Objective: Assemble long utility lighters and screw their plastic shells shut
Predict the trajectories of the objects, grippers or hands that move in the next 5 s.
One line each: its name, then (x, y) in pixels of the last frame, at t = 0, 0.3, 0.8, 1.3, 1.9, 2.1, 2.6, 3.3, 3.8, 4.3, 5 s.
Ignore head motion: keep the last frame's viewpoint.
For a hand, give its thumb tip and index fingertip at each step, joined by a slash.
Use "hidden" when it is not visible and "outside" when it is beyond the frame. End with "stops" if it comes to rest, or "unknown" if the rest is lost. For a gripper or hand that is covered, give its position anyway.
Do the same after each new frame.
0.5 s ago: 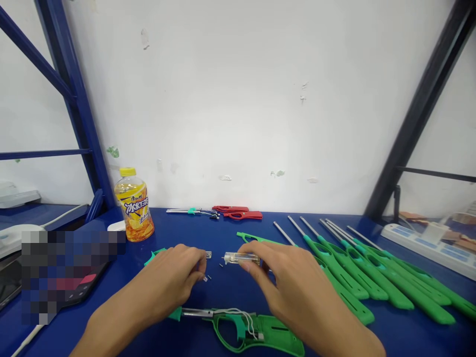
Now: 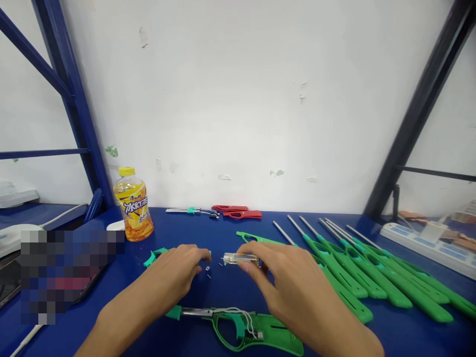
small white valve lever: (207, 269) (205, 272) hidden hidden hidden (203, 260) (199, 265) hidden hidden (228, 254) (237, 262)
left hand: (194, 269)/(208, 266) (195, 274)/(206, 271) (200, 270)/(205, 277) (194, 272)/(201, 281) (192, 271)/(199, 279) (193, 254)/(201, 261) (191, 266)/(203, 266) (192, 258)/(199, 267) (221, 240)/(224, 247) (231, 250)/(228, 254) (231, 256)/(233, 263)
right hand: (244, 259)/(235, 257) (242, 260)/(233, 259) (242, 261)/(234, 263) (243, 261)/(235, 265) (242, 262)/(234, 264) (242, 262)/(234, 265) (243, 264)/(236, 266) (243, 264)/(237, 269) (254, 256)/(240, 251) (258, 256)/(239, 253) (258, 252)/(256, 273)

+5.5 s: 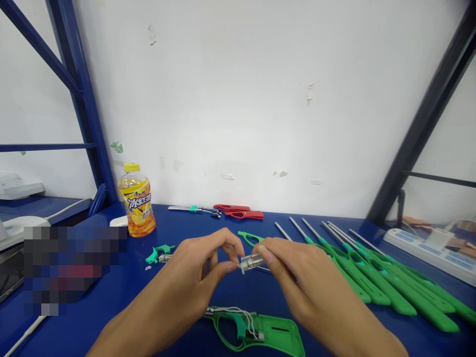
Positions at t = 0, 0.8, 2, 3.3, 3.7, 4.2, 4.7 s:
clear plastic fuel tank: (255, 262) (258, 261) (286, 295) (274, 287) (269, 284) (267, 288) (266, 289)
small white valve lever: (242, 266) (248, 268) (280, 304) (265, 296) (262, 294) (257, 295) (256, 294)
left hand: (235, 258)/(239, 263) (236, 255)/(214, 281) (254, 313)/(258, 318) (242, 295)/(252, 305) (243, 297)/(253, 304) (244, 297)/(251, 306) (244, 298)/(251, 308)
right hand: (261, 251)/(267, 278) (266, 247)/(254, 263) (269, 266)/(296, 298) (271, 282)/(271, 291) (270, 282)/(264, 284) (264, 279)/(267, 294) (265, 279)/(270, 293)

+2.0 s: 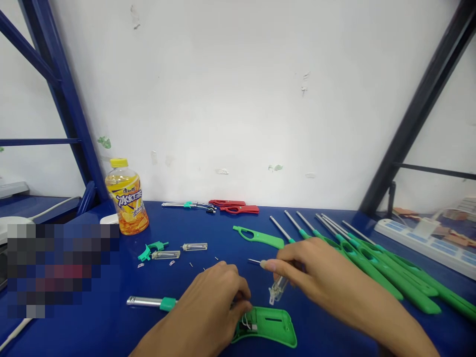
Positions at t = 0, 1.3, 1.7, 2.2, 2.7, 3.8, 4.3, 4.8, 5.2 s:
clear plastic fuel tank: (279, 288) (268, 280) (263, 277) (260, 281) stops
small white valve lever: (272, 297) (259, 289) (255, 288) (250, 289) stops
left hand: (248, 307)/(252, 311) (236, 289)/(246, 299) (237, 291)/(247, 298) (238, 291)/(245, 300) (238, 292)/(245, 302) (237, 287)/(245, 299) (237, 289)/(246, 301) (237, 286)/(242, 299) (233, 285)/(243, 303)
right hand: (262, 260)/(289, 290) (264, 275)/(264, 284) (264, 275)/(258, 278) (257, 273)/(260, 288) (258, 273)/(263, 287) (262, 278)/(275, 294) (260, 287)/(272, 296) (265, 282)/(271, 296) (263, 282)/(272, 298)

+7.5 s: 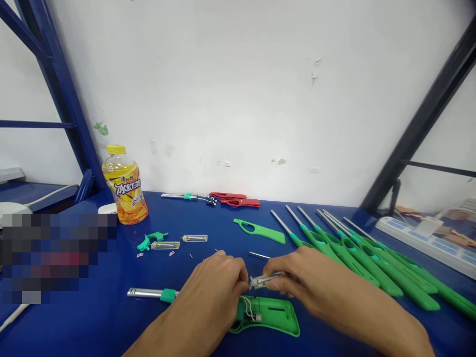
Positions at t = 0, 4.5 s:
right hand: (267, 277)/(267, 295) (273, 285)/(272, 296)

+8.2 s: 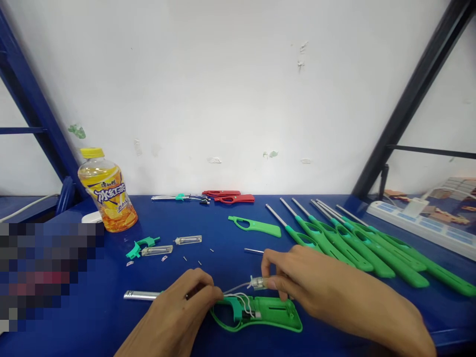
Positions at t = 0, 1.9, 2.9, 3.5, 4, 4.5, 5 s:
clear plastic fuel tank: (263, 283) (259, 275) (259, 300) (270, 297) (268, 305) stops
left hand: (205, 294)/(224, 299) (210, 294)/(224, 300) (208, 300)/(228, 301) (228, 311)/(238, 293) (219, 314)/(244, 304) (216, 327)/(251, 308) (215, 314)/(247, 302)
right hand: (269, 280)/(273, 288) (245, 277)/(247, 281) (245, 299)/(246, 310) (253, 304)/(251, 296) (272, 307)/(251, 302) (275, 308)/(252, 304) (284, 300)/(265, 280)

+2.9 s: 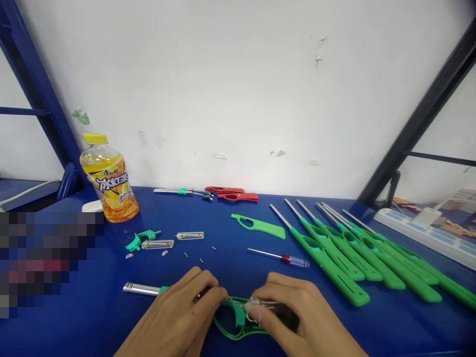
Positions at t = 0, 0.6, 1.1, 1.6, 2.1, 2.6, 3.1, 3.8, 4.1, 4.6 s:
clear plastic fuel tank: (265, 304) (275, 302) (273, 310) (274, 311) (278, 310) (277, 316) (277, 316) hidden hidden hidden
green plastic shell half: (260, 226) (260, 226) (260, 226) (260, 226) (260, 226) (258, 223) (257, 214) (250, 318) stops
left hand: (209, 300)/(230, 302) (230, 314)/(241, 295) (220, 316)/(247, 306) (216, 328)/(254, 311) (215, 315)/(249, 305) (190, 291)/(219, 278) (171, 278)/(191, 264) (198, 299)/(223, 293) (199, 305)/(224, 296) (192, 299)/(221, 301)
right hand: (249, 303)/(248, 313) (256, 308)/(254, 299) (276, 312)/(254, 305) (279, 314)/(255, 307) (291, 306)/(271, 284) (275, 227)/(255, 217) (286, 226)/(258, 216) (263, 324)/(247, 304) (264, 326)/(243, 301) (260, 329)/(242, 304)

